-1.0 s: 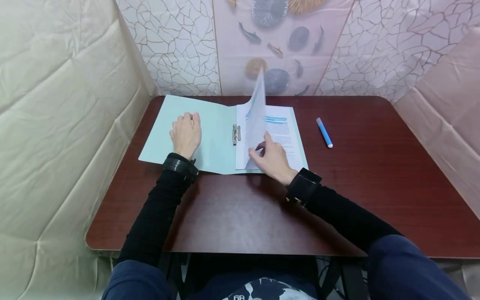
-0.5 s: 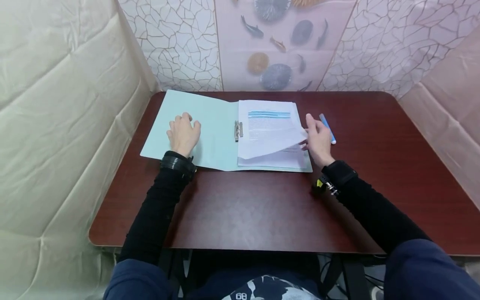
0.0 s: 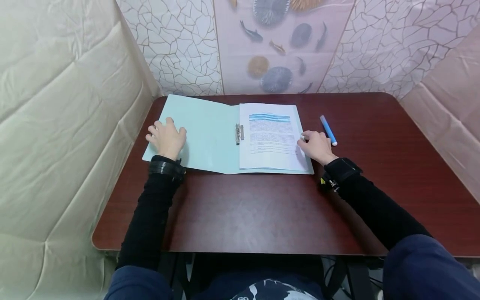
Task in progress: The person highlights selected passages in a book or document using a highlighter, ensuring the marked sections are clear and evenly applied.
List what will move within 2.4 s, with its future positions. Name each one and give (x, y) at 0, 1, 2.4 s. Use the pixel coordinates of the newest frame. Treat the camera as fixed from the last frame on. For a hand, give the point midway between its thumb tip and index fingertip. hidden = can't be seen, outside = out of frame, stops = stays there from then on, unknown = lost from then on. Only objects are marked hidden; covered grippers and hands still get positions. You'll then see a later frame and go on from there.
light green folder: (228, 136) (231, 136) (271, 135)
left hand: (182, 125) (186, 95) (271, 147)
right hand: (306, 138) (304, 142) (316, 130)

